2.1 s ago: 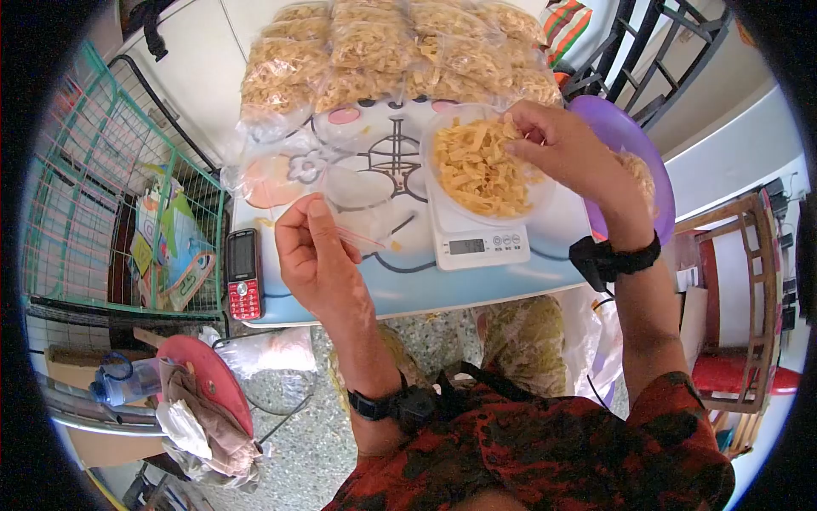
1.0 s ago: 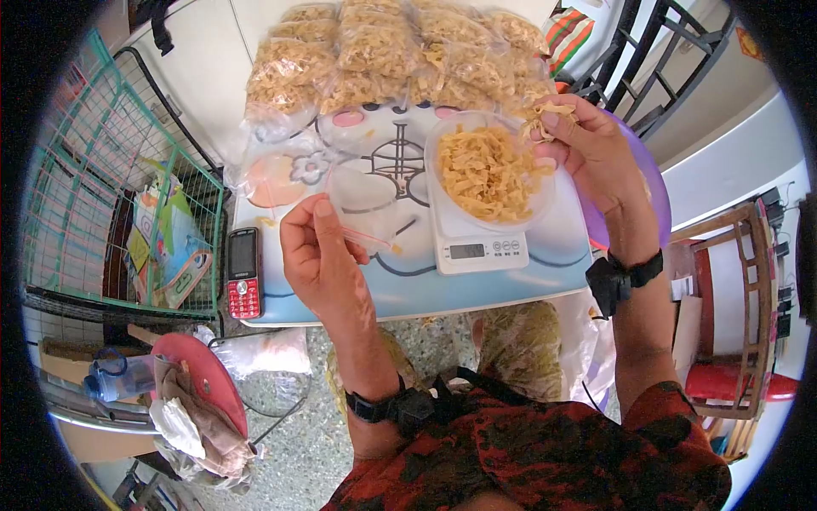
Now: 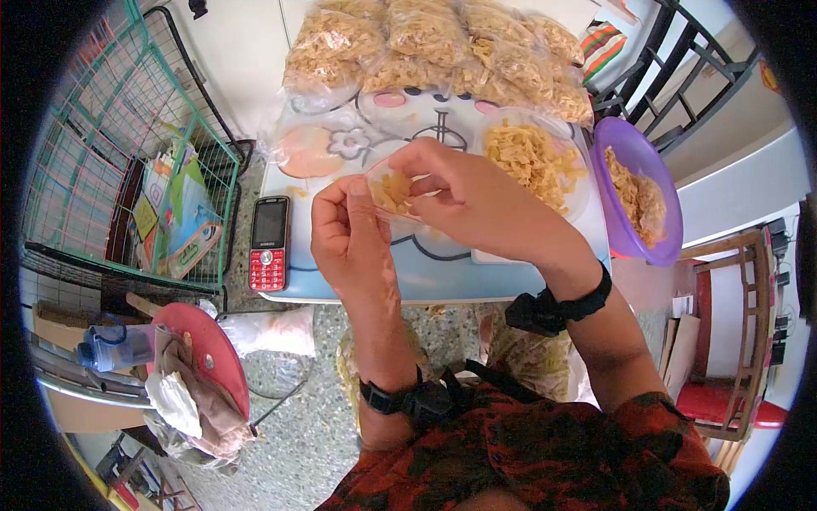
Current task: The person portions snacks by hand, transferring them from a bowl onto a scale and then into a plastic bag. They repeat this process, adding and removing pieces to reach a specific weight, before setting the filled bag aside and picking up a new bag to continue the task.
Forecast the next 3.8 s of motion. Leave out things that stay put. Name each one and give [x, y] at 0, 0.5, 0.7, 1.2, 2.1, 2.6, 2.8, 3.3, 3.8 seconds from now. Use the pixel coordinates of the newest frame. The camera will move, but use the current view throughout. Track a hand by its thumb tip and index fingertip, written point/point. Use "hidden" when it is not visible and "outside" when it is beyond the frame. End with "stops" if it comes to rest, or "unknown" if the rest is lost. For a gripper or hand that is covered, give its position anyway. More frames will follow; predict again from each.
small clear zip bag: [393, 194] [395, 199] [405, 196] [411, 190] [421, 190] stops
handful of yellow snack strips: [393, 192] [395, 201] [398, 200] [406, 198] [418, 196] stops
handful of yellow snack strips: hidden hidden hidden hidden [579, 138] [567, 136] [563, 140] [552, 150] [541, 160]
left hand: [357, 179]/[365, 183] [355, 178]/[364, 181] [373, 177]/[378, 176] [369, 179]/[361, 172] [385, 174]/[380, 168] stops
right hand: [416, 192]/[405, 179] [426, 207]/[410, 190] [414, 215]/[408, 207] [566, 170]/[557, 140] [578, 148]/[573, 132] [569, 144]/[567, 130] [567, 147]/[564, 125] [551, 186]/[551, 134] [550, 172]/[539, 146]

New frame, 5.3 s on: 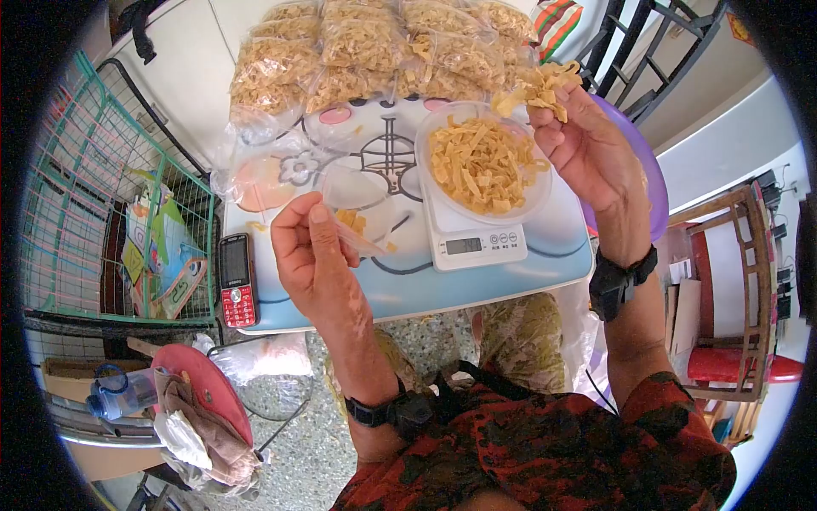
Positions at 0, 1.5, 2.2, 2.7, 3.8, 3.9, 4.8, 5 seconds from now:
small clear zip bag: [352, 216] [338, 239] [369, 230] [386, 223] [374, 228] stops
left hand: [318, 206]/[315, 198] [312, 226]/[303, 217] [298, 227]/[291, 216] [327, 211]/[320, 198] [319, 213]/[313, 200] stops
right hand: [567, 92]/[550, 79] [371, 301]/[340, 262] [546, 173]/[541, 143] [515, 168]/[517, 153] [521, 183]/[510, 136] [515, 190]/[499, 147] [570, 112]/[554, 98] [577, 112]/[553, 92]

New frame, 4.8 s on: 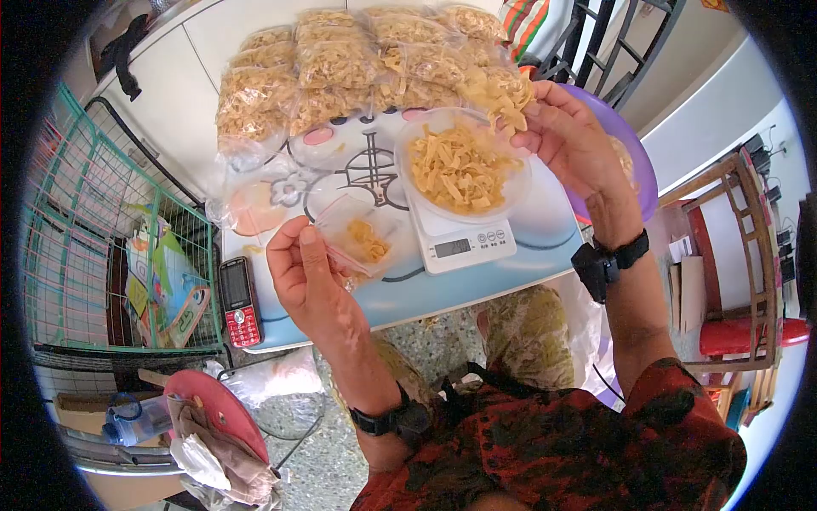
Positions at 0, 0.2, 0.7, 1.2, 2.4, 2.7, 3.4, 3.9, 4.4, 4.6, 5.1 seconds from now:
small clear zip bag: [356, 239] [357, 239] [356, 242] [344, 259] [331, 266] [337, 258] [339, 257] [355, 250] [311, 247] [327, 245] [333, 237]
handful of yellow snack strips: [500, 97] [504, 93] [405, 166] [335, 243] hidden hidden hidden hidden hidden hidden hidden
left hand: [309, 229]/[302, 221] [309, 228]/[301, 219] [310, 230]/[302, 221] [307, 235]/[301, 225] [295, 241]/[289, 236] [312, 245]/[303, 242] [292, 245]/[286, 232] [326, 232]/[318, 228] [270, 250]/[279, 254] [286, 239]/[292, 245] [293, 230]/[299, 236]
right hand: [535, 105]/[519, 94] [542, 104]/[518, 88] [441, 174]/[434, 156] [368, 257]/[368, 245] [348, 275]/[343, 260] [377, 311]/[340, 278] [366, 228]/[355, 212] [353, 201]/[358, 189] [461, 147]/[451, 121] [470, 155]/[444, 122] [457, 162]/[437, 143]

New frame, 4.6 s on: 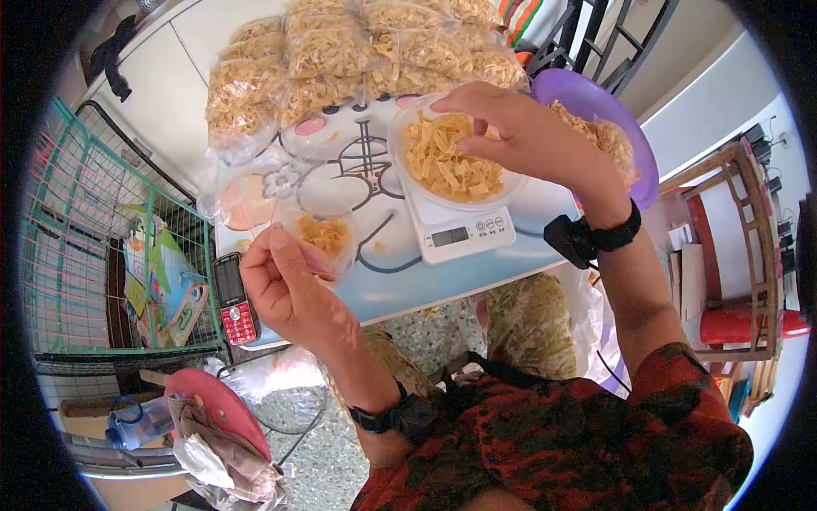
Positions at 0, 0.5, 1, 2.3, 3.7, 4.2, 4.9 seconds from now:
handful of yellow snack strips: hidden [442, 140] [499, 103] [486, 97] [495, 89] [500, 79] [328, 211]
right hand: [466, 140]/[439, 106] [453, 148]/[431, 128] [497, 110]/[482, 93] [497, 102]/[496, 98] [516, 89]/[506, 78] [527, 86]/[508, 73] [340, 216]/[331, 200]

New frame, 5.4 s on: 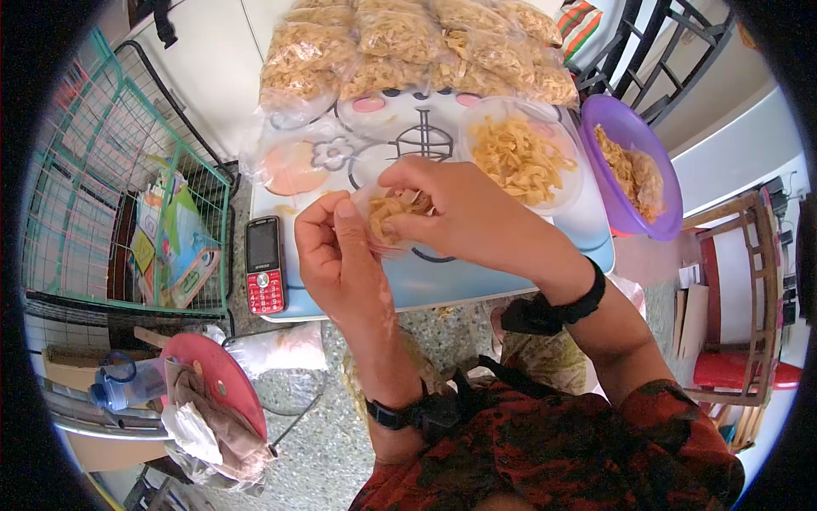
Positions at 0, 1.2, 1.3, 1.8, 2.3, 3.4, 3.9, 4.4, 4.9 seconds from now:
small clear zip bag: [380, 222] [376, 238] [371, 235] [364, 233] [363, 236] [355, 238] [364, 232] [382, 227] [404, 215]
handful of yellow snack strips: [398, 208] [373, 228] [367, 223] [369, 228] [366, 232] hidden hidden hidden hidden
left hand: [343, 203]/[344, 199] [337, 214]/[333, 204] [337, 213]/[331, 205] [329, 218]/[324, 210] [321, 220]/[317, 212] [315, 222]/[308, 215] [332, 222]/[326, 213] [328, 224]/[320, 212] [355, 205]/[346, 195]
right hand: [403, 219]/[396, 198] [394, 248]/[393, 235] [390, 238]/[391, 223] [384, 238]/[375, 205] [381, 237]/[383, 208] [398, 285]/[383, 244] [394, 281]/[375, 262] [540, 148]/[532, 119] [517, 151]/[516, 134]

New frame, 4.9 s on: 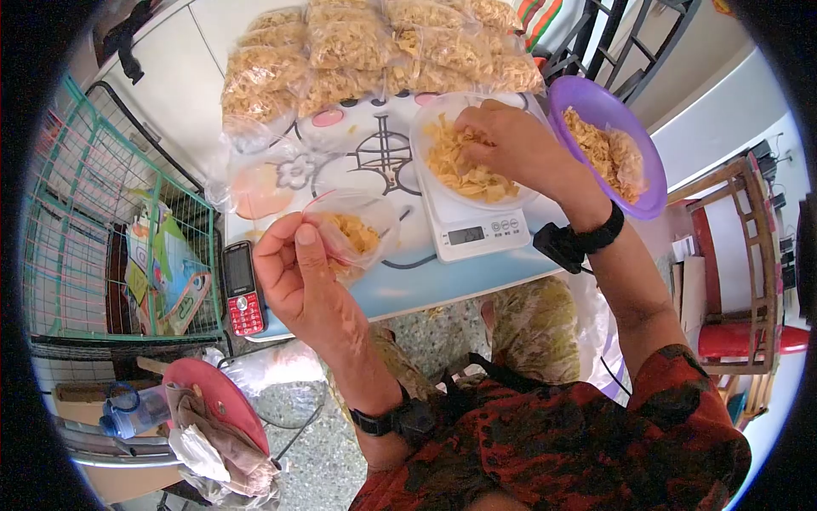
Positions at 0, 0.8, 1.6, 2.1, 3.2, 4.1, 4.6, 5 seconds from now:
small clear zip bag: [350, 233] [351, 232] [352, 232] [351, 233] [348, 234] [352, 232] [331, 247] [328, 246]
handful of yellow snack strips: [470, 138] [498, 124] [477, 161] [505, 108] hidden [499, 94] [331, 241] [336, 237]
right hand: [472, 148]/[470, 131] [503, 129]/[499, 120] [491, 169]/[482, 152] [521, 113]/[517, 114] [484, 166]/[473, 131] [515, 92]/[507, 77] [355, 242]/[341, 230] [346, 247]/[339, 239]

